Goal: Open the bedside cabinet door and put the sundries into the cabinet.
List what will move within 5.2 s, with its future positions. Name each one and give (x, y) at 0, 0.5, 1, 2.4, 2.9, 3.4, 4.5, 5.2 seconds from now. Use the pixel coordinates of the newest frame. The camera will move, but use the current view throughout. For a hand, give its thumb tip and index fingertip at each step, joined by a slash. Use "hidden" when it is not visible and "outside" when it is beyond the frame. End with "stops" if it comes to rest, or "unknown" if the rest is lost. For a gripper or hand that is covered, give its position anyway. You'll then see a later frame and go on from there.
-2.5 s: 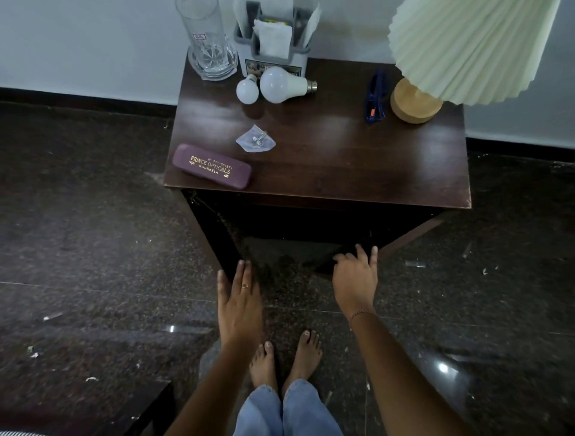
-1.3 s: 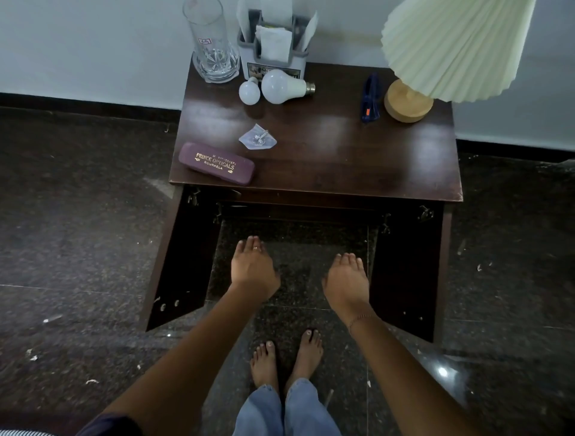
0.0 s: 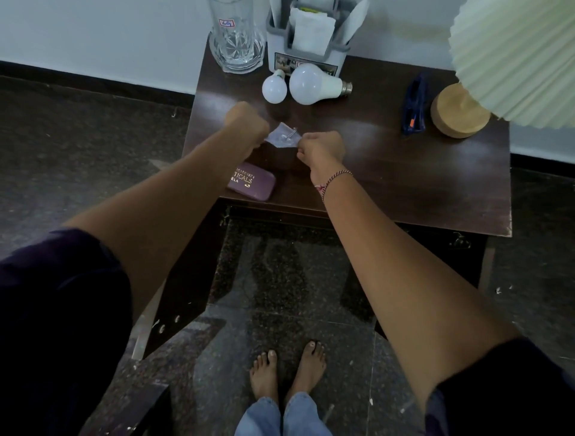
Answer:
clear adhesive wall hook: (284, 137) (334, 162) (344, 259) (330, 195) stops
large white light bulb: (316, 84) (316, 84) (316, 84) (316, 84) (316, 84) (316, 84) (324, 88) (329, 174)
right hand: (298, 146)/(300, 141) (348, 175)/(355, 157) (364, 263)/(369, 256) (347, 207)/(339, 197) (341, 219)/(325, 217) (361, 144)/(365, 125) (357, 113)/(365, 95) (364, 181)/(378, 182)

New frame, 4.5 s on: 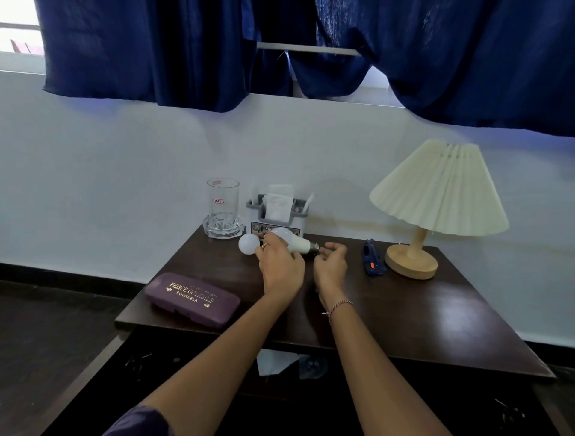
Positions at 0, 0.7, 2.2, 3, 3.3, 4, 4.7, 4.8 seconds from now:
large white light bulb: (291, 241) (300, 289) (210, 346) (214, 340) stops
small white light bulb: (249, 244) (249, 244) (249, 244) (249, 244) (248, 242) (246, 237) (280, 252) (290, 261)
left hand: (288, 255)/(281, 244) (290, 323)/(283, 306) (208, 361)/(199, 347) (233, 428)/(244, 417) (254, 285)/(259, 265) (234, 227)/(237, 228) (266, 247)/(275, 249) (275, 255)/(287, 256)
right hand: (322, 259)/(326, 247) (340, 303)/(354, 298) (243, 364)/(236, 355) (253, 392)/(235, 398) (290, 276)/(278, 268) (273, 223)/(257, 234) (293, 258)/(291, 244) (304, 267)/(304, 252)

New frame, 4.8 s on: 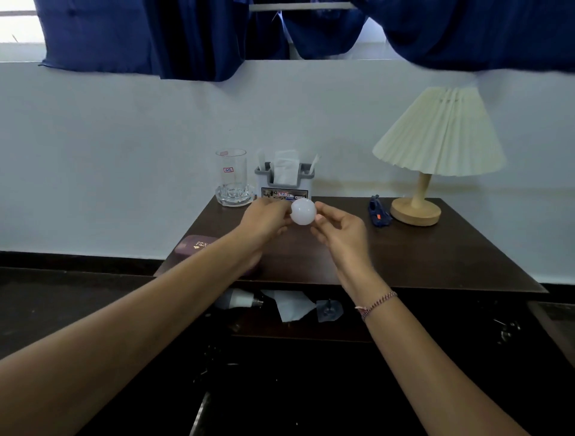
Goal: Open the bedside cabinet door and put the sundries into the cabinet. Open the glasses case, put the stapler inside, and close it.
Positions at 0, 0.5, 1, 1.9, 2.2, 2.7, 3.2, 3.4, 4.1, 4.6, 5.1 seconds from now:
small white light bulb: (303, 212) (357, 270) (377, 331) (362, 304) (365, 304) stops
purple glasses case: (205, 247) (205, 247) (205, 247) (205, 247) (205, 247) (205, 247) (205, 247) (205, 247) (227, 253) (312, 237) (319, 241)
left hand: (289, 208)/(299, 208) (344, 280)/(345, 265) (366, 339)/(373, 328) (359, 325)/(357, 307) (350, 330)/(346, 309) (321, 321)/(325, 302) (263, 278)/(278, 258) (211, 246)/(230, 221) (188, 247)/(192, 232) (292, 247)/(272, 224) (306, 247)/(299, 228)
right hand: (316, 216)/(314, 204) (366, 274)/(371, 260) (381, 338)/(386, 324) (370, 324)/(371, 305) (371, 326)/(370, 309) (353, 320)/(352, 300) (306, 276)/(298, 256) (268, 258)/(262, 238) (243, 270)/(249, 242) (337, 241)/(335, 221) (331, 251)/(335, 233)

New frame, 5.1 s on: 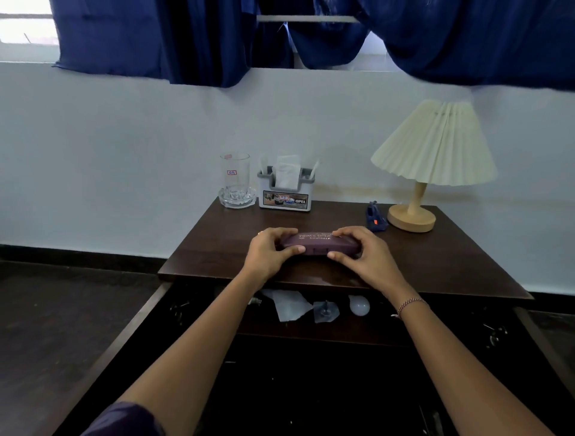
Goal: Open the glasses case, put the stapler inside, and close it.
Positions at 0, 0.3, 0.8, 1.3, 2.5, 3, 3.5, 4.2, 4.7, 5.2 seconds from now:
folded blue sunglasses: (375, 217) (375, 217) (375, 217) (375, 217) (375, 217) (375, 217) (372, 214) (357, 223) (376, 202) (317, 242)
left hand: (305, 249)/(298, 230) (311, 258)/(303, 230) (308, 255)/(290, 235) (304, 253)/(284, 232) (306, 256)/(285, 231) (306, 257)/(295, 210) (303, 260)/(291, 218) stops
right hand: (328, 254)/(332, 236) (319, 257)/(326, 234) (318, 251)/(327, 241) (317, 243)/(321, 237) (323, 240)/(313, 223) (333, 216)/(330, 215) (370, 225)/(370, 219) (376, 230)/(376, 213) (376, 231)/(383, 222) (341, 255)/(335, 244)

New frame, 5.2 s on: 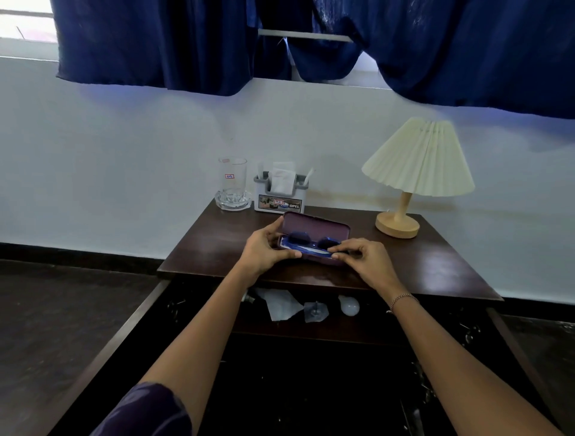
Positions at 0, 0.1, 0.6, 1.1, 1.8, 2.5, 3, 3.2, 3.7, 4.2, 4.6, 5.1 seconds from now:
folded blue sunglasses: (310, 245) (310, 246) (314, 250) (314, 253) (316, 245) (316, 249) (316, 251) (318, 250) (315, 251) (317, 253) (314, 249) (312, 249)
left hand: (299, 259)/(283, 222) (300, 260)/(282, 222) (301, 259)/(279, 220) (301, 258)/(288, 227) (300, 253)/(287, 228) (298, 248)/(294, 223) (297, 255)/(290, 220) (298, 257)/(294, 225) (296, 259)/(290, 225) (296, 260)/(289, 225) (295, 260)/(287, 224) (295, 260)/(289, 217)
right hand: (333, 257)/(328, 247) (334, 257)/(327, 248) (324, 270)/(345, 217) (325, 265)/(343, 218) (329, 264)/(339, 222) (330, 261)/(333, 233) (354, 235)/(364, 235) (358, 237)/(362, 238) (334, 250)/(337, 238) (340, 246)/(337, 242) (330, 255)/(331, 248) (332, 252)/(329, 241)

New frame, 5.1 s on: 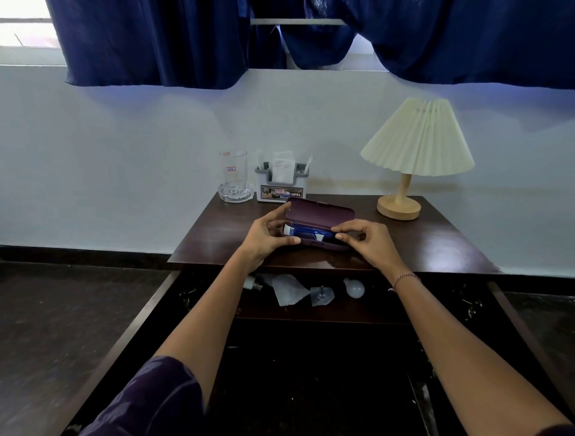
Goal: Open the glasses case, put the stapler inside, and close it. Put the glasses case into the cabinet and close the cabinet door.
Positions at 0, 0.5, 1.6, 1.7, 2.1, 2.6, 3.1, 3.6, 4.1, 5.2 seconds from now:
dark wooden cabinet door: (124, 351) (124, 351) (124, 351) (124, 351) (124, 351) (124, 351) (124, 351) (124, 351) (124, 351) (208, 385)
dark wooden cabinet door: (512, 342) (512, 342) (512, 342) (512, 342) (512, 342) (512, 342) (512, 342) (512, 342) (512, 342) (475, 352)
purple glasses case: (318, 223) (319, 223) (315, 227) (316, 229) (317, 225) (357, 280) (369, 315) (362, 305) stops
left hand: (299, 246)/(291, 205) (301, 243)/(293, 213) (296, 230)/(295, 214) (296, 231)/(296, 217) (298, 229)/(295, 215) (338, 300)/(327, 271) (353, 328)/(347, 304) (335, 310)/(342, 292) (285, 299)/(282, 299) (218, 334)/(206, 345)
right hand: (335, 237)/(331, 226) (328, 255)/(348, 202) (340, 241)/(337, 218) (340, 242)/(337, 219) (340, 240)/(338, 216) (390, 288)/(390, 265) (393, 327)/(390, 308) (388, 319)/(381, 305) (426, 317)/(432, 296) (476, 367)/(492, 371)

